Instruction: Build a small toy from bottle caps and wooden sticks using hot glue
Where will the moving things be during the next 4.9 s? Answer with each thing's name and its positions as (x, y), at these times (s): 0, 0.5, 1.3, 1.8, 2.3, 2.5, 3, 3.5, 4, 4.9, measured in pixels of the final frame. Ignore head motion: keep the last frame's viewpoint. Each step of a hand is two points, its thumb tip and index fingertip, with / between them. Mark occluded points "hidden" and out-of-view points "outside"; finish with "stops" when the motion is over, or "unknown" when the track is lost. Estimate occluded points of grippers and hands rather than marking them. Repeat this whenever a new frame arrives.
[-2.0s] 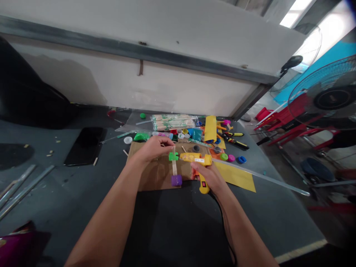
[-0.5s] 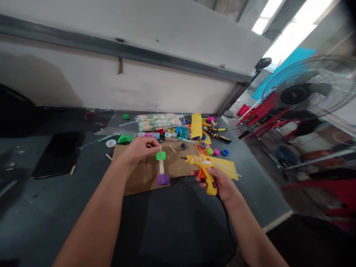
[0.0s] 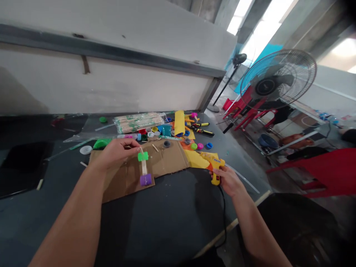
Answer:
left hand: (141, 149)/(140, 151) (141, 149)/(140, 151) (141, 151)/(142, 152) (138, 153)/(141, 153) (140, 160)/(143, 158) stops
right hand: (212, 170)/(213, 167) (213, 167)/(216, 160) (166, 147)/(161, 142) (140, 150)/(138, 152) (142, 150)/(142, 154) (142, 150)/(142, 154) (142, 151)/(143, 154) (141, 150)/(138, 152) (143, 150)/(137, 146) (141, 152)/(140, 154)

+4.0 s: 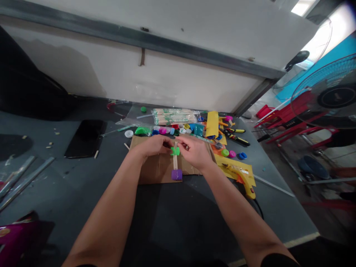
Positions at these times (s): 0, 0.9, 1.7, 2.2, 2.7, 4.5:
left hand: (173, 153)/(173, 150) (173, 153)/(174, 149) (173, 153)/(173, 150) (173, 152)/(174, 147) (176, 150)/(179, 134) unknown
right hand: (179, 144)/(174, 139) (176, 145)/(174, 147) (177, 146)/(172, 141) (183, 151)/(180, 141) (181, 161)/(179, 151) (242, 183)/(245, 184)

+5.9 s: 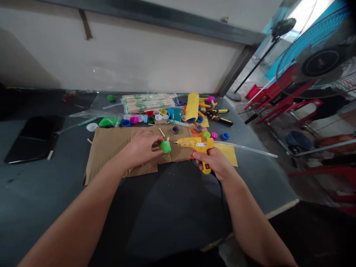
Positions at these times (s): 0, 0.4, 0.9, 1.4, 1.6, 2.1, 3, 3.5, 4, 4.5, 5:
yellow hot glue gun: (199, 148) (195, 149) (194, 148) (194, 148) (194, 148) (195, 148) (196, 149) (201, 147) (241, 144) (221, 151) (222, 157)
right hand: (192, 154)/(192, 156) (187, 153)/(189, 161) (186, 152)/(188, 161) (186, 152)/(189, 161) (186, 152)/(189, 161) (186, 152)/(189, 161) (186, 154)/(190, 161) (199, 153)/(195, 156) (241, 151)/(235, 148) (224, 156)/(227, 154) (170, 136)/(168, 132)

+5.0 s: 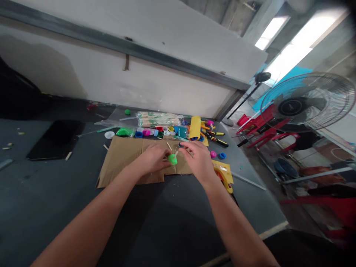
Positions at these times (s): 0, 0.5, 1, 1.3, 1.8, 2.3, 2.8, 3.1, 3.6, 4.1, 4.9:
wooden stick toy with green and purple caps: (172, 159) (172, 159) (172, 160) (172, 159) (172, 160) (172, 160) (172, 160) (171, 157) (158, 160) (162, 165) (166, 158)
left hand: (171, 162)/(169, 157) (169, 162)/(170, 157) (170, 162)/(170, 158) (169, 163)/(170, 158) (169, 162)/(169, 158) (169, 163)/(169, 158) (169, 162)/(169, 158) (167, 160)/(168, 155) (155, 152)/(149, 155) (155, 168)/(151, 169) (148, 159)/(152, 148)
right hand: (182, 149)/(180, 145) (177, 153)/(175, 151) (177, 153)/(174, 152) (176, 153)/(174, 153) (176, 154)/(174, 153) (176, 154)/(174, 153) (176, 155)/(175, 149) (182, 154)/(181, 143) (180, 160)/(177, 150) (150, 179)/(163, 170) (178, 165)/(175, 153)

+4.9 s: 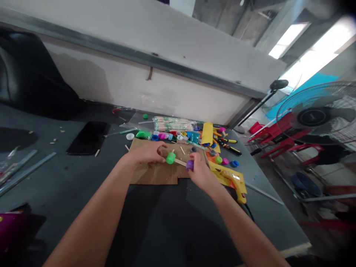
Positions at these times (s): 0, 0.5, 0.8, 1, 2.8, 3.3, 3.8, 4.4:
yellow hot glue gun: (234, 179) (234, 179) (236, 179) (236, 179) (200, 168) (203, 168) (241, 161) (251, 179)
left hand: (165, 161)/(168, 151) (170, 166)/(175, 156) (171, 164)/(174, 157) unknown
right hand: (192, 169)/(189, 157) (225, 169)/(226, 161) (235, 186)/(241, 191) (234, 188)/(238, 191) (191, 173)/(190, 181) (193, 174)/(194, 183) (238, 170)/(230, 162) (241, 184)/(242, 184)

